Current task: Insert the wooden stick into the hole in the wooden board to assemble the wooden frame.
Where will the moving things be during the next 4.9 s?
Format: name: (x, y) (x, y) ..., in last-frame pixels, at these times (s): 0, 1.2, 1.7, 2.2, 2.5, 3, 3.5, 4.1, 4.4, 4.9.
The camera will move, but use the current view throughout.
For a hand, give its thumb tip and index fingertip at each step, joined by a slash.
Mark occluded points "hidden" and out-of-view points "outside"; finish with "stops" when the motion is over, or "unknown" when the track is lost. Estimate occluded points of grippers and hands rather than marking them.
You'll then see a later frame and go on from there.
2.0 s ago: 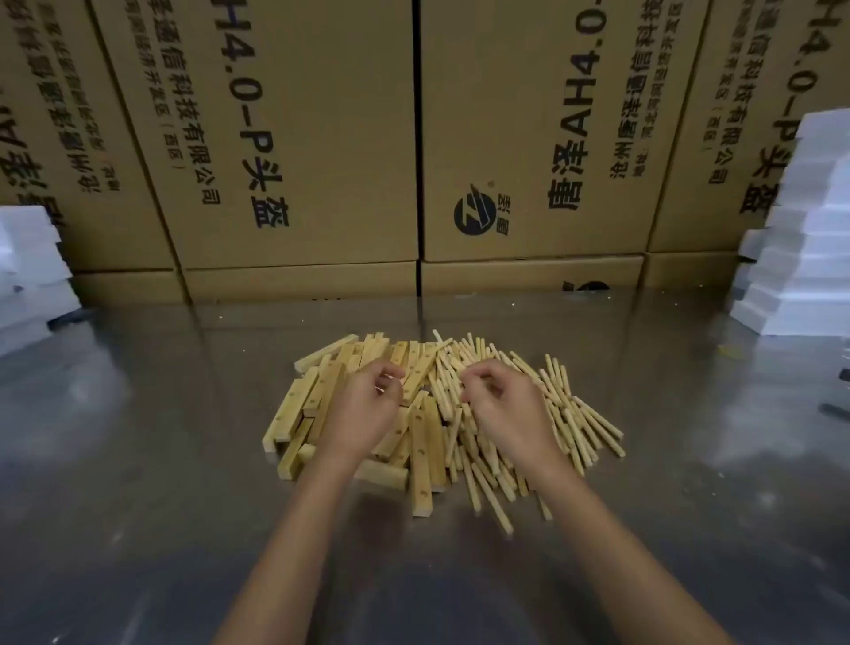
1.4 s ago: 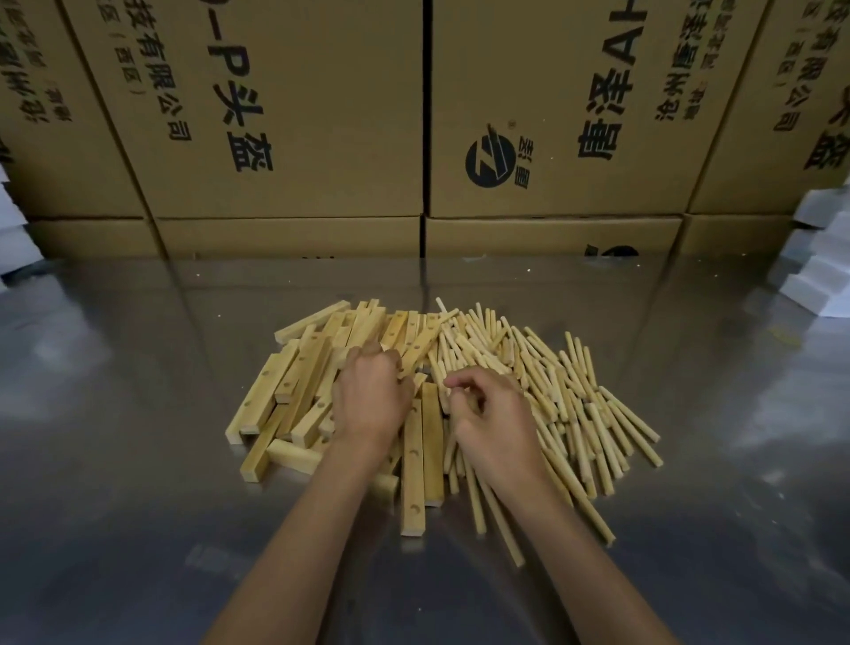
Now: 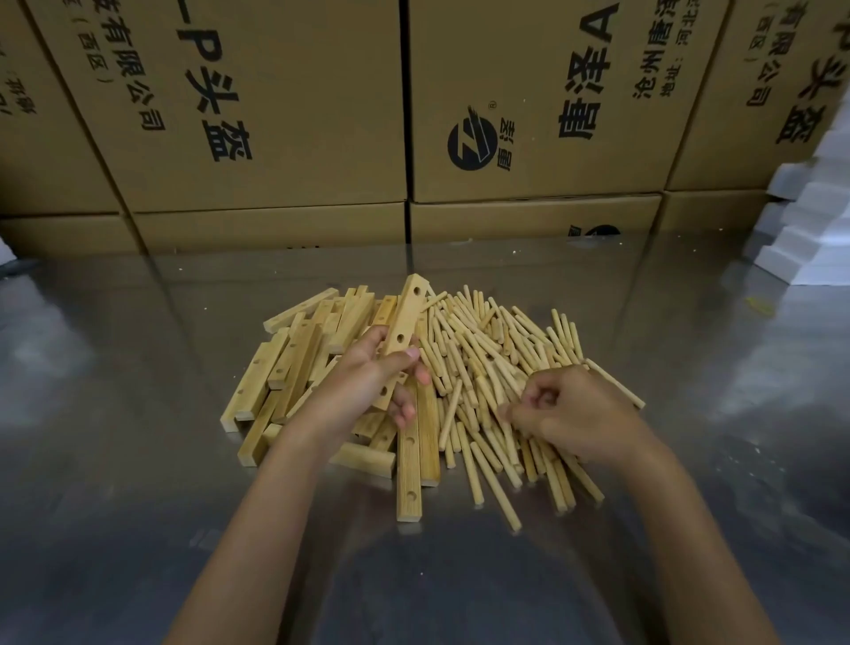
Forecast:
wooden board with holes: (400, 342) (426, 360) (444, 359) (429, 396) (436, 400) (424, 402) (386, 384) (386, 379) (401, 374) (397, 375)
round wooden stick: hidden (491, 334) (509, 346) (502, 358) (504, 366) (491, 356) (435, 323) (432, 313) (457, 314) (455, 318)
round wooden stick: hidden hidden hidden hidden hidden hidden hidden (492, 353) (445, 371) (439, 358)
left hand: (419, 347)/(413, 331) (438, 363)/(445, 316) (458, 372)/(463, 316) (458, 359)/(448, 347) (464, 369)/(454, 354) (444, 361)/(443, 363) (399, 343)/(413, 352) (398, 336)/(412, 346) (410, 333)/(428, 343) (403, 328)/(411, 325)
right hand: (494, 408)/(528, 423) (492, 342)/(484, 335) (509, 343)/(492, 357) (492, 361)/(479, 355) (496, 351)/(486, 384) (534, 306)/(489, 341) (473, 397)/(489, 403) (489, 349)/(468, 343) (432, 376)/(421, 364) (428, 365)/(410, 354)

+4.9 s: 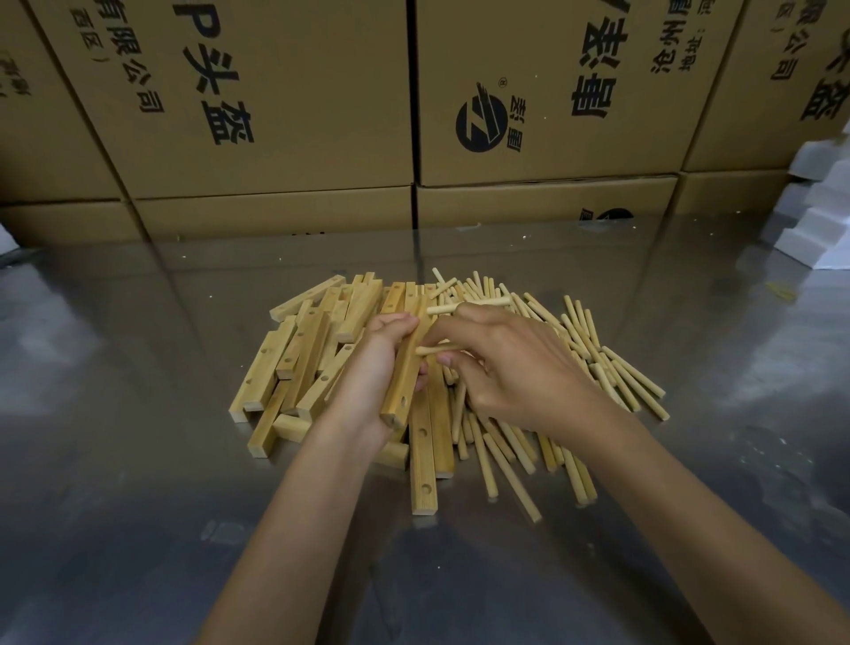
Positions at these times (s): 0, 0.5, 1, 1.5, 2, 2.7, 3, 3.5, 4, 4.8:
wooden board with holes: (409, 364) (400, 365) (398, 364) (375, 355) (380, 354) (390, 353) (396, 354) (382, 340) (372, 344) (531, 306)
round wooden stick: (469, 305) (456, 300) (431, 291) (409, 284) (416, 283) (434, 287) (444, 292) (431, 285) (398, 271) (513, 246)
round wooden stick: (454, 347) (440, 348) (444, 338) (411, 313) (417, 315) (434, 323) (445, 330) (436, 327) (409, 309) (543, 261)
round wooden stick: hidden hidden hidden hidden (502, 349) (438, 397) (441, 386) (426, 386) (419, 361) (580, 282)
left hand: (415, 316)/(423, 313) (406, 314)/(410, 308) (400, 319)/(409, 314) (371, 317)/(388, 320) (379, 316)/(397, 323) (390, 314)/(404, 314) (394, 313)/(402, 306) (379, 301)/(381, 293) (358, 312)/(370, 301) (440, 333)/(429, 310)
right hand: (442, 354)/(424, 343) (426, 329)/(441, 368) (409, 340)/(409, 334) (463, 381)/(504, 406) (497, 370)/(498, 368) (433, 399)/(431, 397) (437, 391)/(421, 376) (422, 378)/(416, 394) (415, 363)/(425, 306) (544, 314)/(556, 318)

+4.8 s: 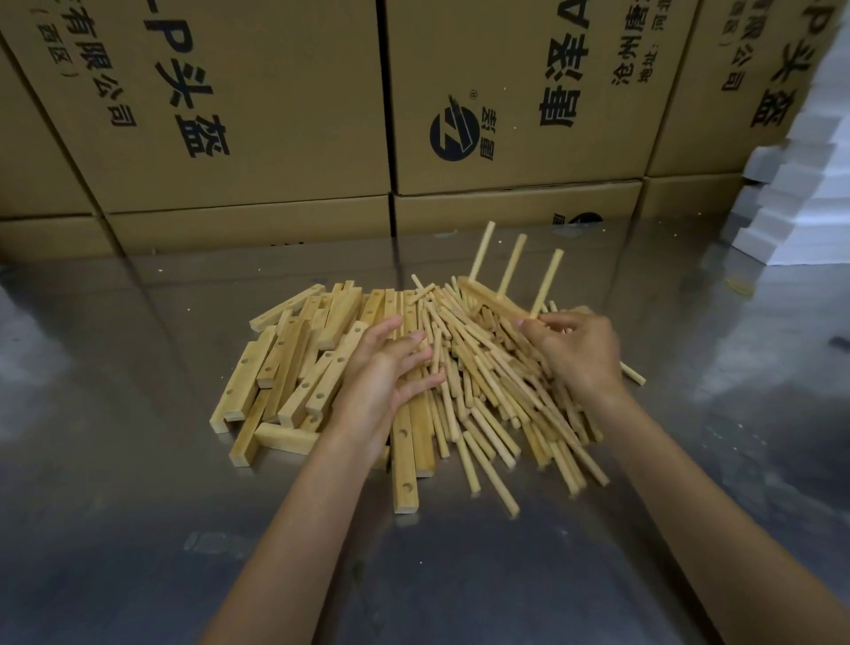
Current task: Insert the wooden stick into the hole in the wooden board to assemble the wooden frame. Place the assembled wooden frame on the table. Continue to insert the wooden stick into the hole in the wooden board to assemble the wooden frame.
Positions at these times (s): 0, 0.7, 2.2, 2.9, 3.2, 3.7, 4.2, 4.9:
wooden board with holes: (502, 307) (605, 316) (590, 297) stops
round wooden stick: (482, 251) (589, 270) (580, 254) stops
round wooden stick: (511, 265) (611, 284) (595, 266) stops
round wooden stick: (546, 283) (639, 303) (613, 282) stops
wooden board with holes: (421, 420) (421, 420) (421, 420) (421, 392) (408, 364) (405, 329) (404, 342) (421, 356)
left hand: (417, 336)/(406, 314) (424, 342)/(429, 327) (366, 340)/(388, 330) (429, 372)/(413, 354) (412, 339)/(396, 316) (399, 323)/(399, 293) (401, 332)/(402, 303) (420, 350)/(413, 301)
right hand: (516, 315)/(529, 319) (623, 335)/(621, 339) (395, 410)/(436, 424) (423, 399)/(435, 394) (417, 381)/(428, 356) (434, 354)/(433, 332) (485, 398)/(513, 389) (488, 334)/(470, 314)

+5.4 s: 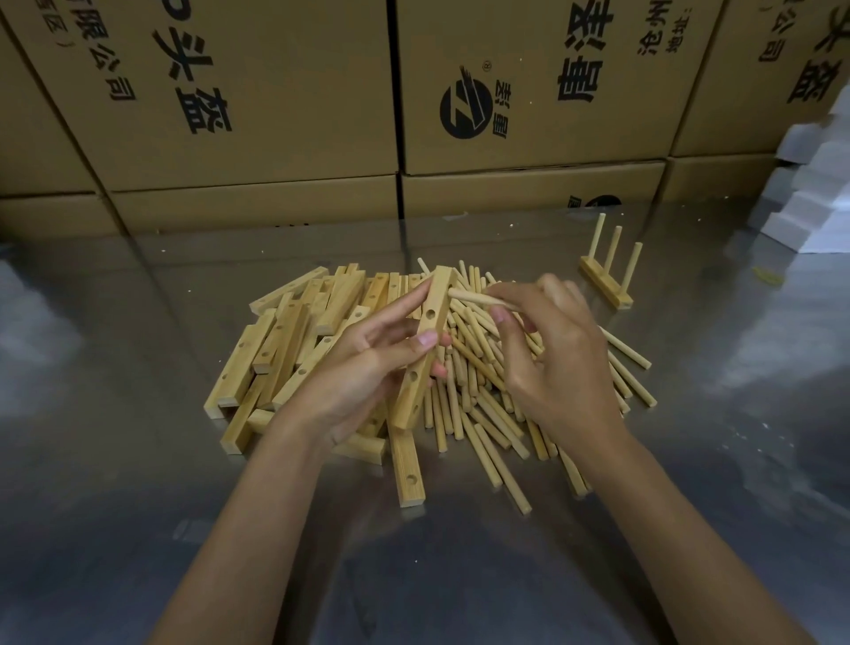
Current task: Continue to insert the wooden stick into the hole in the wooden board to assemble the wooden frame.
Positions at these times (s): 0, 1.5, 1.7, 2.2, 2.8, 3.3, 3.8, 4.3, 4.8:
wooden board with holes: (424, 347) (385, 341) (418, 350) (426, 355) (428, 362) (418, 356) (428, 363) (361, 335) (371, 343)
round wooden stick: (491, 302) (510, 317) (514, 321) (500, 330) (506, 340) (491, 342) (510, 344) (426, 287) (425, 280)
left hand: (440, 343)/(436, 283) (393, 329)/(391, 283) (429, 341)/(431, 288) (441, 347)/(449, 293) (440, 354)/(462, 303) (432, 348)/(457, 303) (445, 353)/(470, 304) (374, 314)/(376, 273) (373, 310)/(395, 340)
right hand: (504, 311)/(493, 291) (502, 323)/(499, 306) (507, 307)/(490, 324) (488, 330)/(492, 339) (487, 328)/(489, 362) (479, 342)/(479, 349) (487, 333)/(480, 364) (490, 370)/(492, 364) (488, 346)/(465, 328)

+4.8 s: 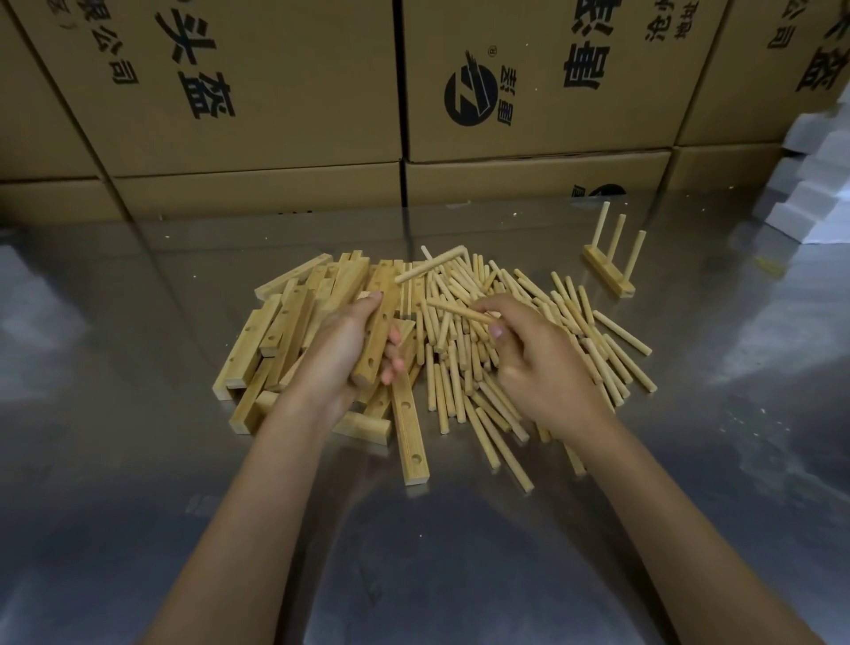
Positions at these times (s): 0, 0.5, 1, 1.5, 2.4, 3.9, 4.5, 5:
wooden board with holes: (377, 326) (397, 331) (407, 337) (414, 331) (361, 315) (371, 317) (398, 315) (387, 313)
round wooden stick: (430, 265) (461, 283) (473, 294) (484, 300) (412, 267) (419, 272) (436, 254) (434, 256)
round wooden stick: (466, 313) (450, 331) (457, 338) (458, 347) (416, 308) (425, 314) (451, 292) (443, 293)
left hand: (378, 295)/(400, 324) (399, 299)/(418, 288) (409, 302)/(415, 285) (421, 294)/(428, 262) (356, 280)/(359, 264) (369, 281)/(359, 256) (399, 286)/(389, 263) (378, 280)/(383, 257)
right hand: (492, 330)/(470, 312) (452, 339)/(445, 324) (467, 339)/(449, 348) (464, 341)/(457, 372) (477, 338)/(482, 326) (507, 392)/(512, 399) (468, 342)/(469, 335) (446, 345)/(453, 341)

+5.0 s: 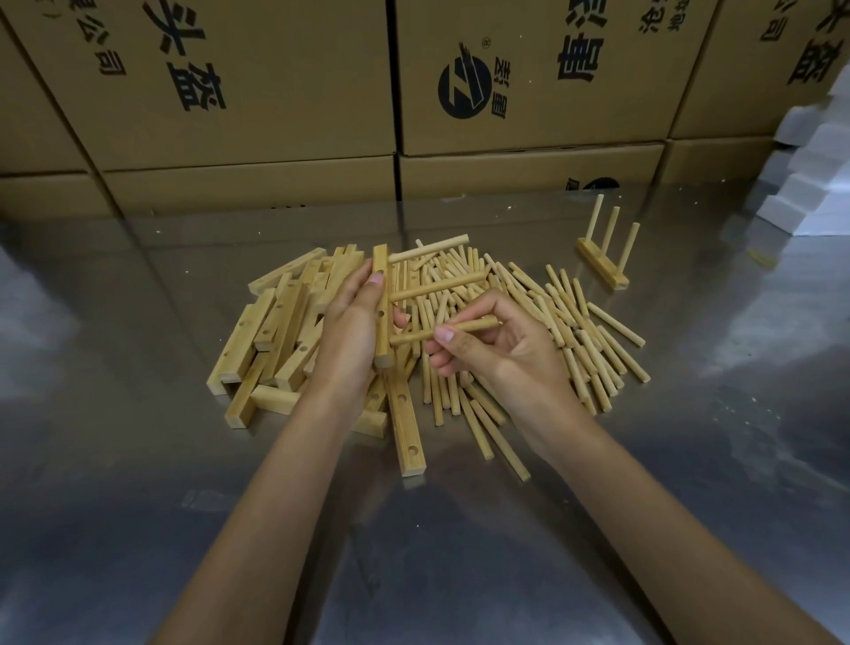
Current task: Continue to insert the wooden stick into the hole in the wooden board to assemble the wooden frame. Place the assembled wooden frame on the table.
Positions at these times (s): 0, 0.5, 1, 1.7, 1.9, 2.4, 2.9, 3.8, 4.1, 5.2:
wooden board with holes: (382, 306) (388, 308) (402, 311) (395, 292) (410, 288) (398, 298) (420, 299) (662, 290) (645, 277) (634, 261)
round wooden stick: (429, 249) (442, 255) (459, 273) (459, 247) (479, 251) (452, 243) (428, 216) (659, 238) (637, 227) (623, 214)
round wooden stick: (438, 286) (445, 294) (459, 317) (454, 307) (469, 314) (458, 303) (468, 260) (676, 254) (655, 241) (639, 226)
round wooden stick: (445, 330) (435, 364) (444, 368) (432, 368) (438, 366) (451, 361) (504, 306) (696, 274) (675, 259) (656, 246)
left hand: (373, 272)/(378, 250) (381, 274)/(387, 254) (395, 279)/(405, 253) (398, 253)/(427, 281) (413, 254)/(437, 285) (393, 263)/(427, 284) (404, 274)/(439, 275) (431, 287)/(436, 281) (430, 288)/(441, 280) (363, 295)/(383, 279)
right hand: (442, 337)/(448, 333) (430, 370)/(404, 356) (438, 367)/(412, 369) (441, 375)/(410, 362) (422, 363)/(407, 381) (441, 352)/(444, 367) (449, 330)/(450, 326) (665, 297)/(666, 309) (652, 283)/(660, 284) (433, 363)/(450, 385)

